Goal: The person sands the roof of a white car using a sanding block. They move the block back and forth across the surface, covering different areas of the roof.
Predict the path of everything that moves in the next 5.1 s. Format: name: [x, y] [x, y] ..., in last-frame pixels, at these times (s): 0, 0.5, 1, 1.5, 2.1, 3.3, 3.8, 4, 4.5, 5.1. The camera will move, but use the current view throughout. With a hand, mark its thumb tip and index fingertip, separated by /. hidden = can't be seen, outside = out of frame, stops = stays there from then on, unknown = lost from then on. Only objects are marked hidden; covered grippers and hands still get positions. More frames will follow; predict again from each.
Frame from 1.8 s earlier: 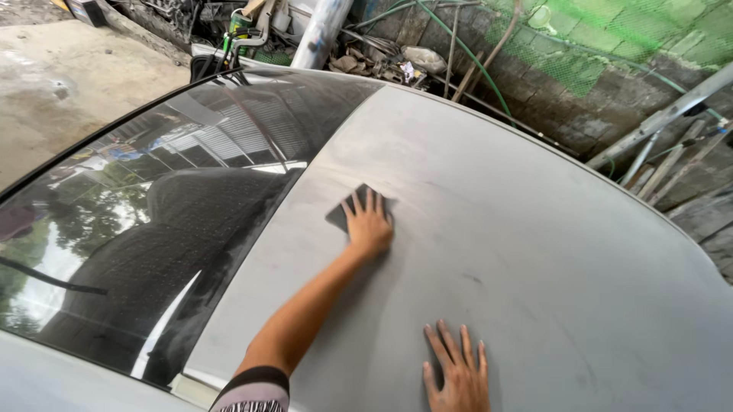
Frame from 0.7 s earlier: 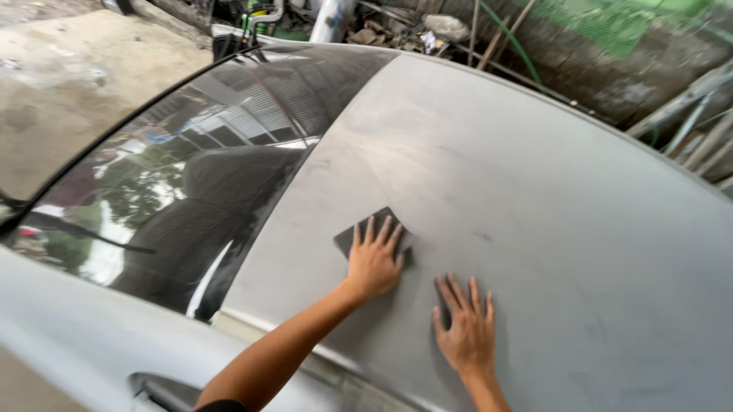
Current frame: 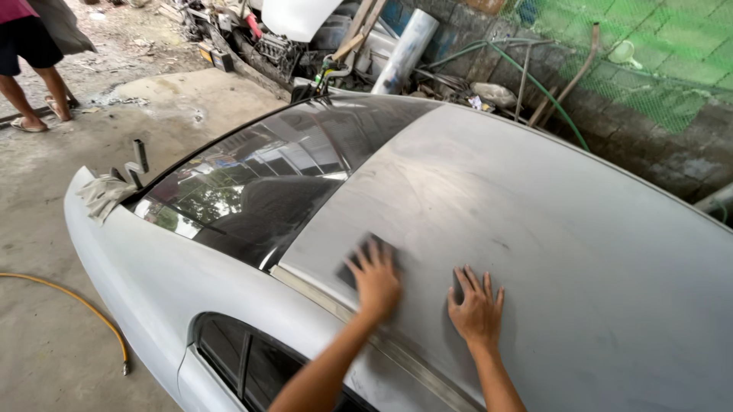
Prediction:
dark gray sandpaper sheet: [368, 262] [360, 265] [389, 311] [390, 293] [336, 262] [377, 283] [354, 249] [344, 241] [378, 258] [354, 208]
left hand: [391, 263]/[380, 239] [379, 266]/[370, 241] [421, 332]/[405, 298] [404, 299]/[396, 264] [372, 268]/[351, 242] [387, 284]/[384, 256] [376, 260]/[371, 234] [370, 244]/[357, 221] [394, 261]/[390, 235] [385, 214]/[374, 194]
right hand: [453, 289]/[461, 267] [415, 324]/[414, 297] [426, 327]/[427, 309] [428, 335]/[426, 308] [427, 337]/[424, 310] [418, 332]/[417, 306] [414, 334]/[412, 307] stops

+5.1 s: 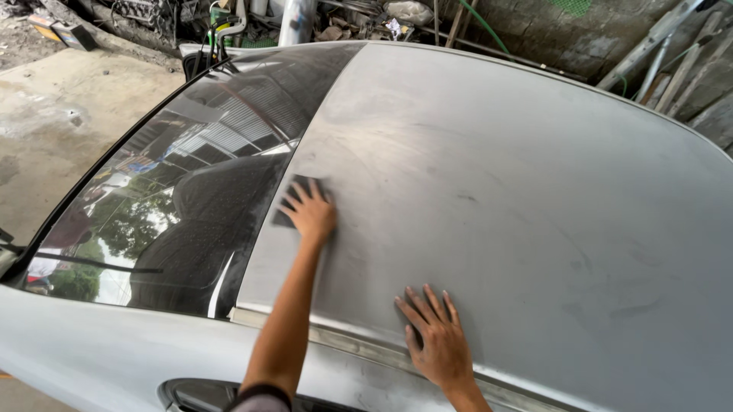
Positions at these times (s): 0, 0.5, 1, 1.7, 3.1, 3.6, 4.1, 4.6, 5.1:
dark gray sandpaper sheet: [301, 203] [342, 196] [392, 240] [314, 297] [445, 325] [506, 351] [567, 377] [581, 349] [505, 312]
left hand: [338, 199]/[318, 180] [358, 195]/[349, 166] [412, 253]/[411, 225] [326, 311]/[326, 273] [387, 333]/[391, 309] [398, 351]/[397, 349] [404, 355]/[407, 347] [414, 348]/[413, 344] [414, 349]/[415, 336]
right hand: [409, 325]/[400, 298] [408, 330]/[398, 300] [407, 323]/[403, 302] [477, 320]/[477, 296] [426, 350]/[426, 316] unknown

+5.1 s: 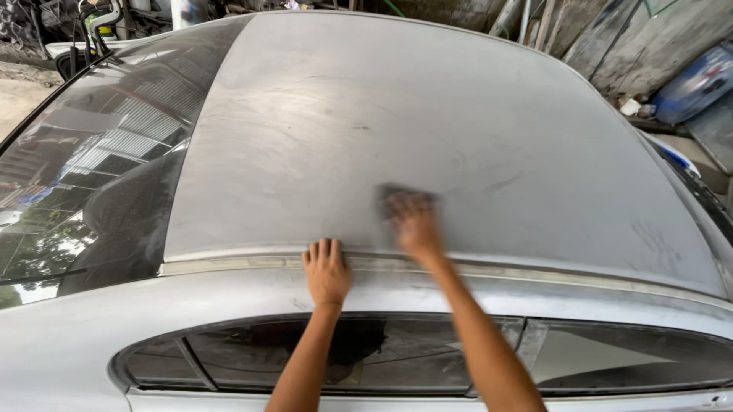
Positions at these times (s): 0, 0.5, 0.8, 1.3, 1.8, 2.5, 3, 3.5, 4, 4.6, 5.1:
dark gray sandpaper sheet: [408, 206] [439, 186] [415, 191] [434, 167] [419, 157] [365, 183] [358, 163] [355, 159] [400, 149] [463, 181] [473, 213]
left hand: [340, 255]/[338, 244] [348, 271]/[350, 259] [345, 278]/[351, 254] [341, 282]/[346, 258] [336, 279]/[341, 253] [343, 283]/[345, 258] [341, 280]/[344, 258] [340, 277]/[341, 258] [335, 280]/[341, 255] [336, 277]/[343, 253] [343, 278]/[351, 254]
right hand: [390, 217]/[392, 195] [413, 199]/[418, 186] [394, 202]/[398, 181] [395, 175]/[402, 157] [387, 163]/[392, 148] [358, 196]/[353, 175] [353, 181]/[349, 162] [345, 173]/[345, 158] [372, 173]/[372, 157] [428, 190]/[437, 173] [433, 220]/[441, 203]

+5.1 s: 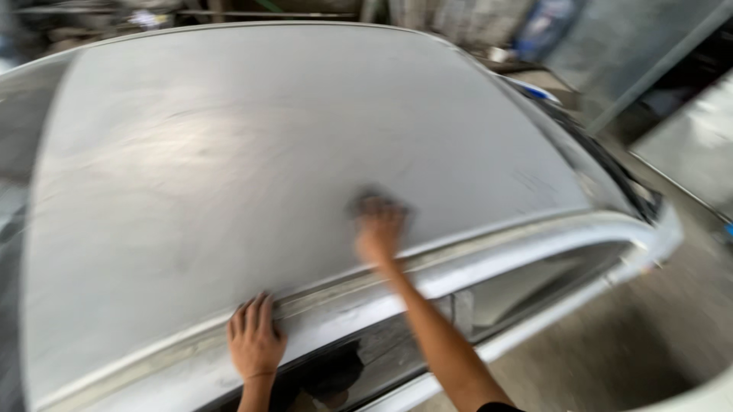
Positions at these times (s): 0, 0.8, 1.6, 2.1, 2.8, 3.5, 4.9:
dark gray sandpaper sheet: [380, 212] [396, 210] [353, 244] [386, 221] [347, 209] [434, 172] [329, 245]
left hand: [268, 322]/[268, 295] [301, 288]/[300, 262] [294, 298]/[302, 268] [291, 294]/[301, 266] [292, 297]/[296, 268] [290, 301]/[295, 270] [285, 305]/[291, 276]
right hand: [345, 230]/[349, 210] [372, 218]/[380, 197] [355, 256]/[353, 235] [375, 241]/[375, 219] [341, 224]/[339, 204] [398, 170]/[403, 158] [329, 254]/[326, 228]

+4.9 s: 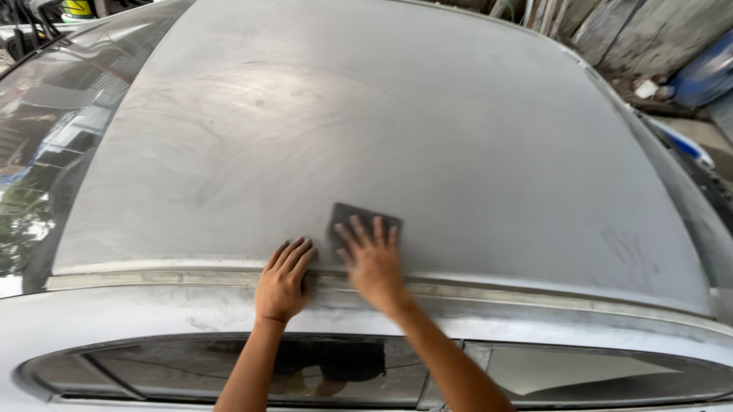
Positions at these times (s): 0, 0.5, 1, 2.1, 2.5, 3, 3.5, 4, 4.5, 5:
dark gray sandpaper sheet: [365, 230] [369, 234] [450, 207] [519, 217] [368, 197] [373, 188] [433, 181] [466, 210] [364, 222] [337, 221]
left hand: [297, 273]/[312, 246] [298, 268]/[310, 248] [297, 267]/[310, 249] [299, 266]/[304, 247] [290, 265]/[291, 249] [287, 267]/[285, 258] [294, 271]/[294, 265] [292, 271]/[292, 262] [243, 259]/[232, 239] [225, 263]/[220, 246]
right hand: [362, 240]/[369, 212] [357, 248]/[365, 220] [462, 207]/[456, 214] [484, 202]/[497, 189] [360, 213]/[362, 189] [355, 204]/[361, 182] [405, 191]/[416, 174] [436, 214]/[448, 197] [348, 241]/[355, 216] [320, 245]/[320, 218]

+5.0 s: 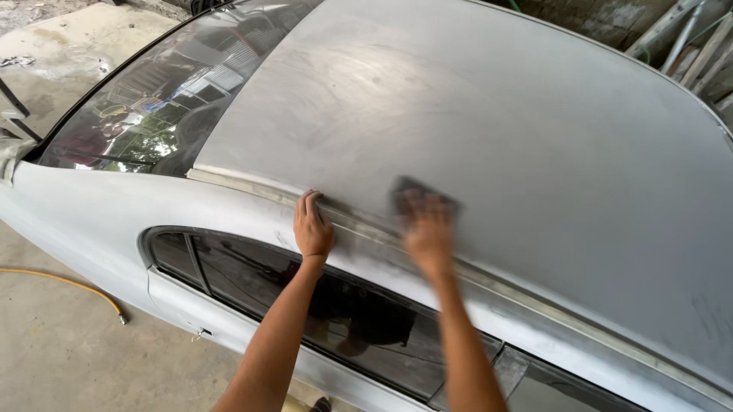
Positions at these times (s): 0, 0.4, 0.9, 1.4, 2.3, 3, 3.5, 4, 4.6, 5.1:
dark gray sandpaper sheet: [425, 204] [365, 197] [468, 216] [494, 230] [630, 297] [405, 198] [422, 215] [314, 161] [255, 148] [310, 138]
left hand: [319, 210]/[320, 195] [320, 211]/[322, 197] [323, 218]/[327, 203] [316, 220]/[324, 210] [316, 208]/[321, 199] [399, 223]/[427, 184] [431, 235]/[444, 203] [340, 175]/[344, 147] [296, 153]/[292, 131] [354, 153]/[354, 133]
right hand: [403, 221]/[410, 196] [359, 208]/[367, 182] [441, 230]/[456, 208] [460, 238]/[478, 217] [590, 268]/[610, 260] [415, 226]/[419, 219] [480, 228]/[492, 217] [487, 244]/[501, 232] [493, 254]/[508, 241] [495, 258]/[507, 244]

